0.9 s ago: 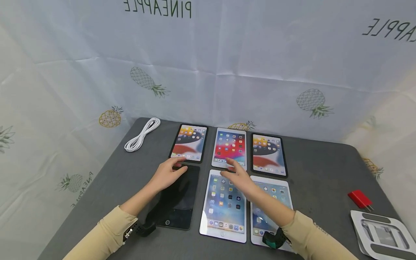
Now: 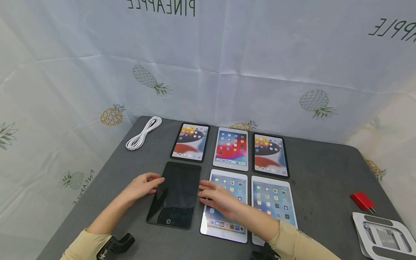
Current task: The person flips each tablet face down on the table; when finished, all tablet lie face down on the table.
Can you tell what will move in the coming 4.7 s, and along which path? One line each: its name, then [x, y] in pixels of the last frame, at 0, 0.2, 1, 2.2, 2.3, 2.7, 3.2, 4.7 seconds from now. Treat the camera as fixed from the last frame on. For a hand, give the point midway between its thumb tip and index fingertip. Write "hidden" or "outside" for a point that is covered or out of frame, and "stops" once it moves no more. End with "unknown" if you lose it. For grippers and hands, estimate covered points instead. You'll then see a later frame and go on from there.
space gray tablet with dark screen: [175, 194] [175, 194] [171, 190] [193, 184] [193, 184] [198, 187] [197, 189] [181, 192]
left hand: [160, 180] [160, 181] [159, 176] [190, 184] [190, 185] [192, 185] [190, 186] [165, 185]
right hand: [199, 190] [198, 190] [192, 191] [192, 178] [193, 178] [198, 178] [203, 181] [196, 190]

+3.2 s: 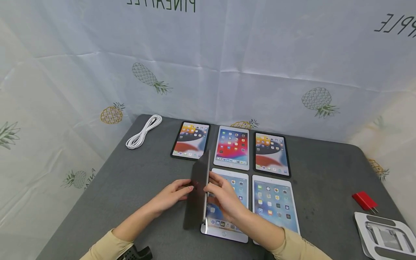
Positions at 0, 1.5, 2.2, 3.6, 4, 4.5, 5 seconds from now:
space gray tablet with dark screen: [198, 188] [181, 191] [176, 191] stops
left hand: [190, 186] [165, 184] [159, 183] [159, 187] [161, 189] [185, 189] [207, 194]
right hand: [204, 181] [196, 190] [196, 196] [194, 199] unknown

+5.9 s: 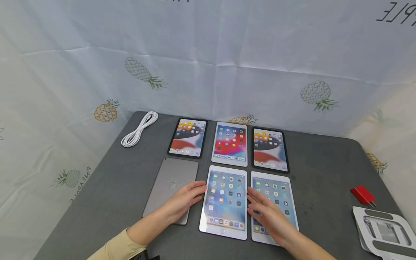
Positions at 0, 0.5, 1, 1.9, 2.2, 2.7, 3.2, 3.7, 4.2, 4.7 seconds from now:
gold tablet with white bezel: [225, 201] [224, 200] [223, 199] [219, 194] [224, 193] [238, 194] [241, 196] [244, 198] [232, 199] [227, 198]
left hand: [205, 187] [206, 186] [204, 184] [211, 182] [220, 182] [236, 195] [231, 199] [226, 200] [220, 201] [216, 204]

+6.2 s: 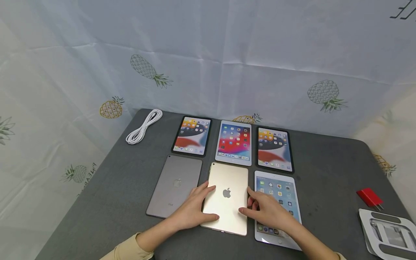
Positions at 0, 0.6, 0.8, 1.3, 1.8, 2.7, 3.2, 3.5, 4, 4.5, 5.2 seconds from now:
gold tablet with white bezel: [277, 208] [277, 208] [277, 208] [277, 208] [277, 208] [277, 208] [279, 209] [279, 210] [279, 210] [279, 209] [286, 209]
right hand: [243, 201] [243, 201] [243, 202] [243, 202] [267, 198] [295, 207] [294, 207] [293, 207] [290, 208] [281, 206] [281, 205]

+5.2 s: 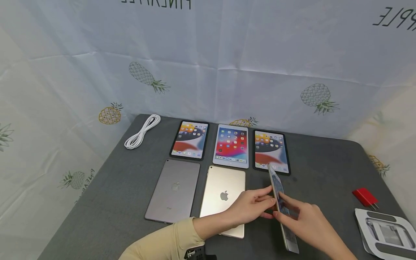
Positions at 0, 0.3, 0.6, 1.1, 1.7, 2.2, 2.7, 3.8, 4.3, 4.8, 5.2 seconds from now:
gold tablet with white bezel: [282, 208] [289, 207] [292, 207] [290, 206] [278, 210] stops
left hand: [277, 195] [284, 198] [287, 205] [280, 207] [272, 217] [271, 219] [271, 219] [267, 199] [260, 170] [261, 162] [260, 160]
right hand: [278, 205] [288, 203] [297, 201] [307, 201] [298, 211] [297, 213] [297, 209] [289, 188] [283, 168] [281, 167] [284, 166]

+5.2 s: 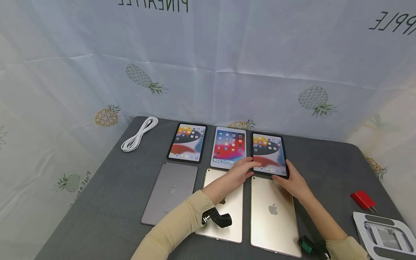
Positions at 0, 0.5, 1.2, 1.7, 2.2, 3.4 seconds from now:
small dark tablet with black bezel: [269, 155] [269, 155] [269, 154] [267, 152] [267, 152] [280, 148]
left hand: [258, 162] [259, 163] [254, 161] [255, 160] [257, 158] [266, 169]
right hand: [282, 169] [286, 167] [289, 163] [282, 169] [267, 168] [287, 162]

